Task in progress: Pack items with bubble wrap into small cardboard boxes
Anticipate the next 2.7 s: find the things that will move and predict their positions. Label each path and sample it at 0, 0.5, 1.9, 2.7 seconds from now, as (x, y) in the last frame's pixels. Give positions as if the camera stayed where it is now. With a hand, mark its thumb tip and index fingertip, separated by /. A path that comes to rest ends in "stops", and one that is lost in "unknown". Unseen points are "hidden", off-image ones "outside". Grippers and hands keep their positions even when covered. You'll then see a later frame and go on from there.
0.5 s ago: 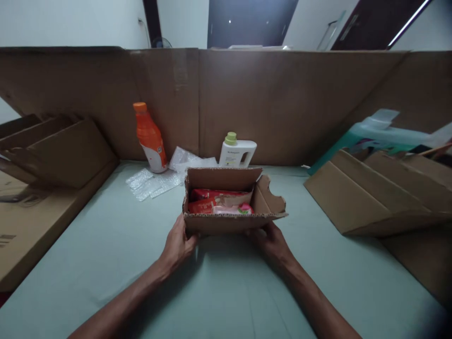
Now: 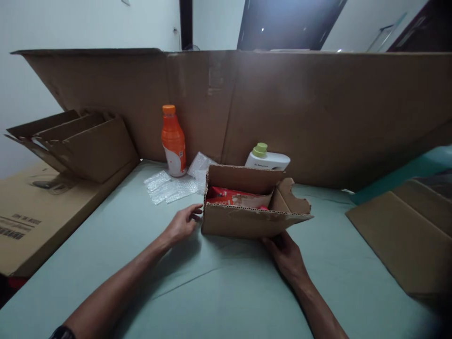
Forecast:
small cardboard box with red and white packets: (244, 202) (246, 203) (240, 214) (240, 214)
long bubble wrap strip: (201, 168) (197, 170) outside outside
left hand: (195, 219)/(206, 205) (199, 183)/(195, 186) outside outside/(186, 337)
right hand: (263, 235)/(265, 227) (264, 236)/(266, 226) outside outside

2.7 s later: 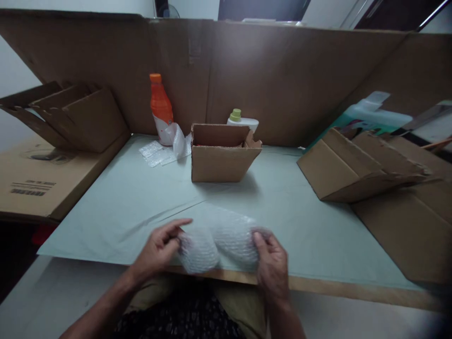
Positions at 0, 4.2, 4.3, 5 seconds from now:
long bubble wrap strip: (220, 242) (218, 220) stops
left hand: (180, 239)/(191, 221) (199, 180)/(197, 164) (199, 179)/(196, 163) (167, 217)/(168, 207)
right hand: (252, 233)/(245, 234) (240, 182)/(241, 179) (241, 179)/(243, 175) (280, 226)/(277, 217)

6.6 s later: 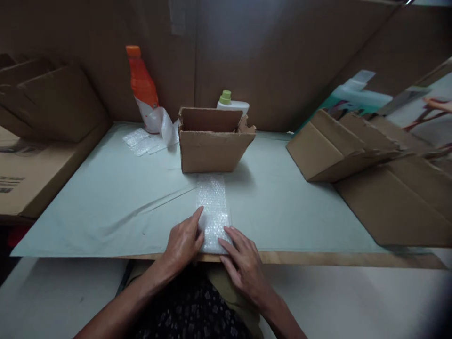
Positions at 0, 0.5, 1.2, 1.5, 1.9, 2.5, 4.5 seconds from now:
small cardboard box with red and white packets: (213, 141) (213, 141) (213, 141) (213, 141) (213, 141) (213, 141) (214, 162)
long bubble wrap strip: (213, 215) (210, 219) (209, 221) (207, 231) (208, 244) (225, 219) (206, 182)
left hand: (198, 231)/(201, 209) (195, 235)/(199, 220) (197, 227)/(198, 214) (192, 236)/(192, 222) (202, 240)/(204, 232) (191, 149)/(195, 133) (185, 189)/(168, 164)
right hand: (227, 255)/(219, 243) (225, 237)/(222, 228) (215, 245)/(212, 233) (216, 235)/(212, 230) (218, 247)/(220, 225) (237, 216)/(233, 216) (233, 180)/(233, 176)

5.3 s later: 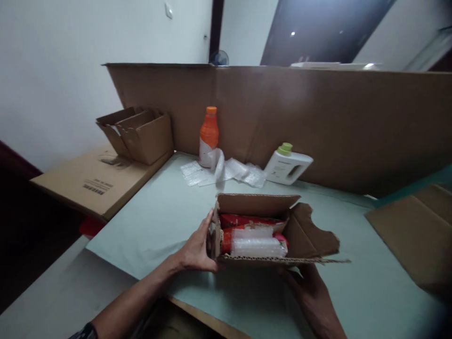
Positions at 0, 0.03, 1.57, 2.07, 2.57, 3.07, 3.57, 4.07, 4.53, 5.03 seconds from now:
small cardboard box with red and white packets: (260, 233) (257, 230) (111, 159) stops
small cardboard box with red snack bags: (417, 235) (417, 235) (417, 235) outside (383, 268) (298, 249) (281, 214) (278, 212) (279, 216) (273, 221)
wide bubble wrap sheet: (217, 165) (217, 165) (217, 165) (217, 165) (217, 165) (217, 165) (217, 165) (205, 204) (222, 255) (222, 255)
left hand: (223, 270)/(213, 208) (219, 268)/(208, 208) (160, 238)/(160, 218) unknown
right hand: (278, 263)/(285, 253) (273, 260)/(279, 250) (212, 252)/(208, 239) outside (439, 323)/(415, 304) (313, 291)/(310, 278) (290, 246)/(289, 243) (289, 244)/(289, 240) (289, 251)/(288, 239) (295, 253)/(288, 247)

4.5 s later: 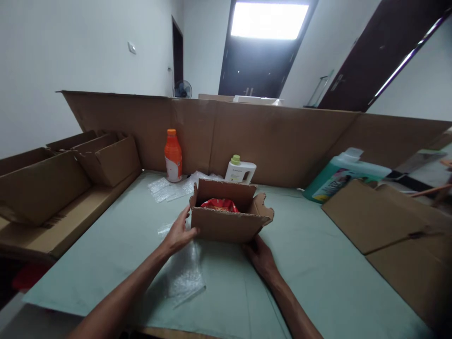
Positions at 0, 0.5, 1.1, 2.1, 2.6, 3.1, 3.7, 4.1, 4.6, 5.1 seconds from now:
small cardboard box with red snack bags: (227, 214) (228, 219) (223, 201) stops
wide bubble wrap sheet: (182, 268) (182, 268) (172, 254) (230, 274) (232, 304) (220, 308) (222, 310) (223, 306) (216, 291) (211, 295)
right hand: (243, 243)/(243, 234) (248, 244)/(244, 241) (222, 270)/(221, 251) (255, 301)/(247, 293) (255, 271)/(252, 273) (231, 290)/(226, 272) outside (262, 318)/(258, 307) (241, 277)/(244, 268) (230, 327)/(228, 287)

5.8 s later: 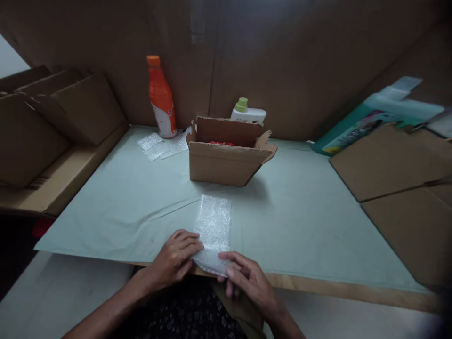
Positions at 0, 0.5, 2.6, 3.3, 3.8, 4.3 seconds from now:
small cardboard box with red snack bags: (227, 153) (227, 153) (227, 153) (228, 151) (232, 151) (212, 167)
wide bubble wrap sheet: (213, 235) (215, 225) (249, 228) (249, 150) stops
left hand: (188, 257)/(207, 248) (197, 230)/(202, 219) (219, 210)/(225, 179) (211, 157)/(217, 160) (200, 168)/(188, 145) (187, 200)/(172, 177)
right hand: (227, 266)/(219, 254) (224, 239)/(223, 223) (273, 216)/(269, 206) (252, 146)/(253, 151) (277, 157)/(280, 147) (238, 185)/(239, 185)

